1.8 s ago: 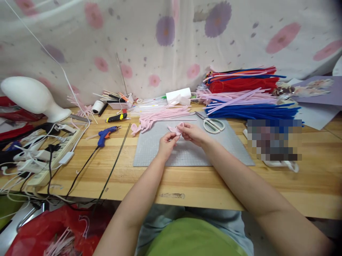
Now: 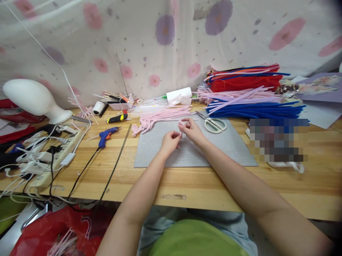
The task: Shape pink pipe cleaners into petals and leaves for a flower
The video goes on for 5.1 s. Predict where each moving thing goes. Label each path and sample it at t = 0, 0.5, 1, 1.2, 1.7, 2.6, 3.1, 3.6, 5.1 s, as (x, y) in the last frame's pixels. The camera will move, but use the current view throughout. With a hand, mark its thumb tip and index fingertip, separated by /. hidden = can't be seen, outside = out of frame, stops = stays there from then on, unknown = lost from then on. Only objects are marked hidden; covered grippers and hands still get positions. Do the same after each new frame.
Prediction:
pink pipe cleaner petal: (181, 126) (180, 128) (178, 130) (176, 131) (177, 128) (178, 129) (179, 128) (179, 135) (179, 128)
left hand: (184, 135)/(181, 137) (185, 135)/(183, 139) (182, 136)/(182, 137) (180, 135)/(181, 137) (179, 135)/(180, 138) (179, 135)/(179, 137) (180, 135)/(179, 136) (180, 134)/(179, 140) (180, 129)/(177, 133)
right hand: (178, 126)/(181, 122) (176, 129)/(178, 125) (175, 132)/(179, 131) (174, 132)/(179, 133) (174, 132)/(175, 124) (175, 130)/(176, 125) (176, 127)/(177, 124) (176, 129)/(177, 135) (192, 130)/(194, 128)

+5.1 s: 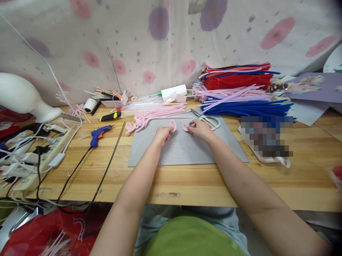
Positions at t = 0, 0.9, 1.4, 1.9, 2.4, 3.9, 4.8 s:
pink pipe cleaner petal: (185, 128) (180, 123) (180, 122) (177, 120) (178, 125) stops
pink pipe cleaner petal: (173, 126) (172, 124) (171, 122) (168, 121) (171, 126) stops
pink pipe cleaner petal: hidden hidden hidden hidden hidden (168, 139) (176, 129)
left hand: (175, 127)/(172, 131) (178, 130)/(178, 130) (176, 129)/(177, 129) (171, 127)/(173, 130) (173, 131)/(170, 131) (163, 127)/(169, 132) (177, 131)/(178, 132)
right hand: (186, 127)/(188, 126) (181, 125)/(183, 126) (179, 124)/(180, 126) (173, 128)/(172, 128) (189, 128)/(187, 122) (164, 143)/(161, 135) (173, 125)/(173, 128)

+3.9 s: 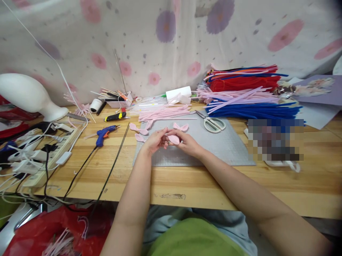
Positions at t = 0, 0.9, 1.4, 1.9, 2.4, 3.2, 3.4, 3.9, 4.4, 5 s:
pink pipe cleaner petal: (174, 139) (181, 130) (180, 131) (178, 128) (184, 127) (182, 131) (181, 131) stops
left hand: (168, 128)/(175, 133) (182, 132)/(183, 133) (180, 134)/(181, 135) (177, 133)/(179, 133) (183, 133)/(184, 132) (185, 133)/(185, 137) (185, 134)/(184, 138) stops
right hand: (170, 143)/(166, 136) (179, 126)/(178, 129) (178, 130)/(182, 131) (174, 130)/(178, 131) (182, 127)/(184, 130) (179, 130)/(179, 134) (179, 130)/(179, 134) (179, 129)/(179, 135) (178, 128)/(179, 135) (181, 130)/(177, 130)

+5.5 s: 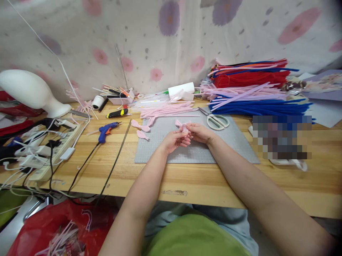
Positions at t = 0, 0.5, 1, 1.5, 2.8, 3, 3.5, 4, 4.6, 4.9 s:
pink pipe cleaner petal: (185, 130) (184, 130) (176, 122) (170, 117) (180, 125) (179, 126) (172, 122) stops
pink pipe cleaner petal: (145, 129) (145, 129) (145, 129) (145, 129) (145, 129) (145, 129) (145, 129) (146, 123) (146, 117) (180, 123)
left hand: (188, 133)/(189, 137) (187, 132)/(188, 135) (177, 124)/(180, 127) (172, 120)/(172, 122) (182, 131)/(180, 132) (181, 130)/(179, 132) (172, 127)/(171, 126) (156, 122)/(155, 117) (153, 117)/(150, 115) (178, 125)/(180, 120)
right hand: (185, 126)/(181, 131) (184, 126)/(181, 131) (193, 114)/(184, 119) (190, 119)/(187, 123) (177, 127)/(185, 129) (176, 125)/(183, 129) (193, 115)/(190, 122) (191, 118)/(189, 124) (188, 120)/(187, 123) (178, 127)/(181, 127)

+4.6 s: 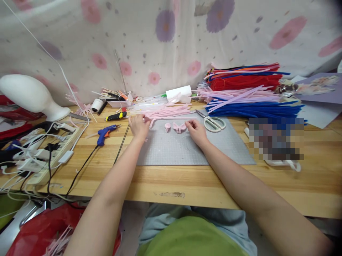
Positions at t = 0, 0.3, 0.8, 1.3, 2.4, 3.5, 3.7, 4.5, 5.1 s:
pink pipe cleaner petal: (144, 120) (177, 126) (178, 135) (179, 129) (179, 128) (180, 126) (180, 128) (180, 139) (181, 137)
left hand: (151, 120)/(148, 118) (176, 128)/(177, 123) (180, 132)/(180, 138) (181, 134)/(180, 136) (181, 135)/(179, 135) (182, 135)/(180, 133) (179, 133)/(179, 132) (176, 132)/(176, 131) (176, 131)/(175, 131)
right hand: (185, 122)/(185, 125) (175, 130)/(178, 129) (180, 129)/(182, 129) (176, 128)/(180, 132) (175, 129)/(181, 131) (183, 120)/(180, 127) (178, 127)/(179, 131) (176, 136)/(179, 139) (176, 135)/(179, 137)

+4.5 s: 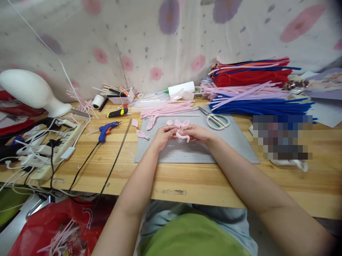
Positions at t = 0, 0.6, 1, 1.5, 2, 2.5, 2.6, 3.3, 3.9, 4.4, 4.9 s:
pink pipe cleaner petal: (169, 123) (169, 123) (169, 123) (169, 123) (169, 123) (169, 123) (169, 123) (175, 123) (179, 126) stops
pink pipe cleaner petal: (183, 136) (183, 134) (180, 131) (177, 126) (163, 121) (159, 123) stops
left hand: (178, 129)/(179, 128) (178, 128)/(178, 129) (172, 122)/(176, 125) (175, 125)/(175, 126) (164, 119)/(164, 121) (160, 119)/(159, 119) (162, 117)/(162, 118) (181, 124)/(179, 126) (178, 124)/(180, 122) (178, 124)/(179, 124) (178, 123)/(178, 124)
right hand: (179, 133)/(181, 136) (179, 132)/(181, 135) (177, 129)/(180, 133) (176, 128)/(179, 134) (179, 123)/(178, 129) (184, 122)/(181, 127) (186, 120)/(183, 126) (182, 123)/(184, 121) (182, 126)/(186, 130) (181, 128)/(185, 132) (180, 128)/(185, 132)

